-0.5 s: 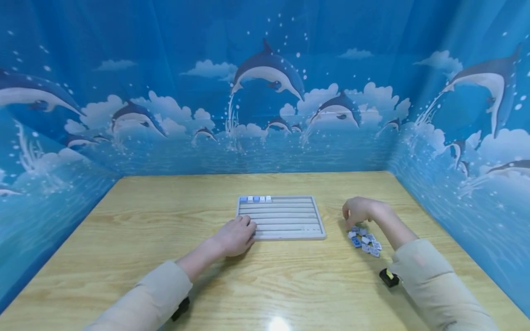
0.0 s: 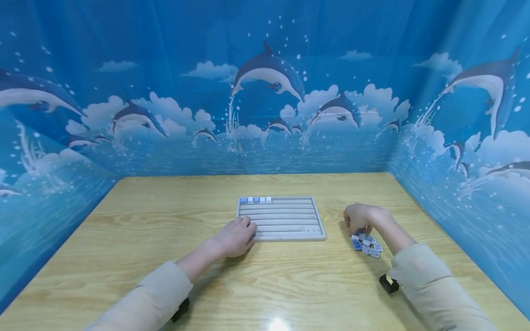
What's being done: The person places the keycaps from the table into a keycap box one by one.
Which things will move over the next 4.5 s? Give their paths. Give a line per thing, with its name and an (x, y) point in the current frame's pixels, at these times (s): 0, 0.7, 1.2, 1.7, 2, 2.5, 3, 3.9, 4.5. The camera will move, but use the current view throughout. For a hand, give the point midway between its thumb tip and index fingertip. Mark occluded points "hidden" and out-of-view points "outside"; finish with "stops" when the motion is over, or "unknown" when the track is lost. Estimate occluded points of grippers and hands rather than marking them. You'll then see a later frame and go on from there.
white keycap: hidden hidden (337, 203) (326, 200) (317, 201) (309, 198) (301, 198) (290, 195) (278, 197)
right hand: (349, 233) (348, 222) (335, 204) (322, 201) (314, 201) (306, 199) (299, 200) (287, 197) (276, 198)

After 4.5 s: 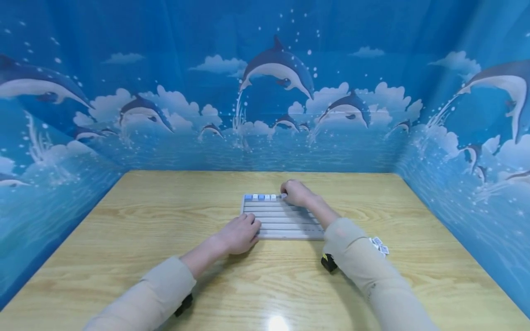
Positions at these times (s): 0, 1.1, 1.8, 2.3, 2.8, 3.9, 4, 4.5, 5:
right hand: (282, 196) (280, 199) (279, 199) (277, 198) (277, 198) (299, 196) (304, 196) (337, 210) (357, 233)

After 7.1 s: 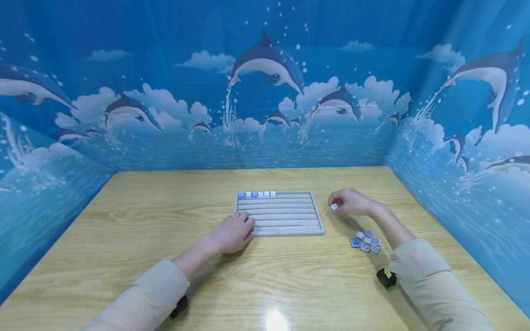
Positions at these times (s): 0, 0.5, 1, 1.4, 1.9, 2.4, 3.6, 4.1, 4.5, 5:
white keycap: (334, 207) (329, 204) (315, 197) (307, 187) (295, 187) (282, 192) stops
right hand: (333, 210) (325, 207) (314, 200) (304, 192) (292, 189) (280, 193) stops

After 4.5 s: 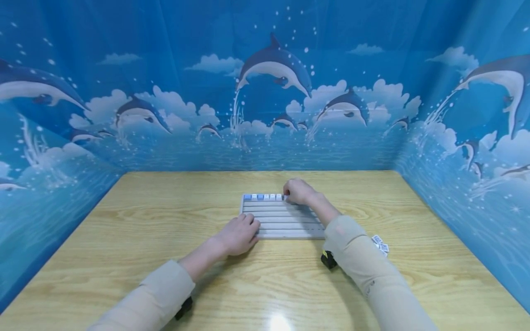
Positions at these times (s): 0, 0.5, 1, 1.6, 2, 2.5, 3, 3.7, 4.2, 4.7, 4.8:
right hand: (284, 200) (284, 198) (282, 198) (283, 196) (292, 192) (308, 195) (334, 205) (359, 236) stops

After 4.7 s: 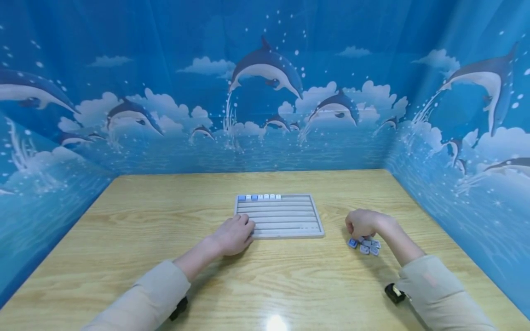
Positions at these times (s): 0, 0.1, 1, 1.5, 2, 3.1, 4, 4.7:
white keycap: (356, 231) (356, 230) (350, 218) (343, 213) (338, 205) (319, 196) (310, 195) (300, 191)
right hand: (354, 236) (353, 236) (348, 225) (341, 215) (336, 207) (316, 197) (306, 196) (297, 192)

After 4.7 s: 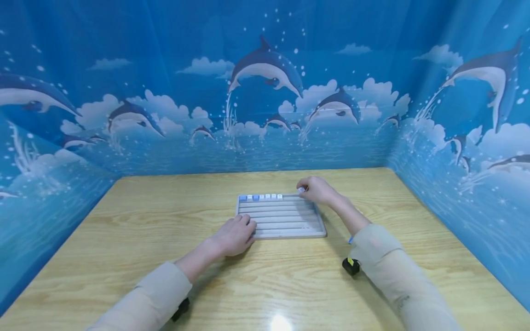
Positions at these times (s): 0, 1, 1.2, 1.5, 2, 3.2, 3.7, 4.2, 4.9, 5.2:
white keycap: (301, 190) (288, 192) (287, 194) stops
right hand: (298, 192) (286, 194) (286, 196) (285, 199) (284, 199) (282, 197) (289, 195) (302, 197) (340, 223) (345, 236)

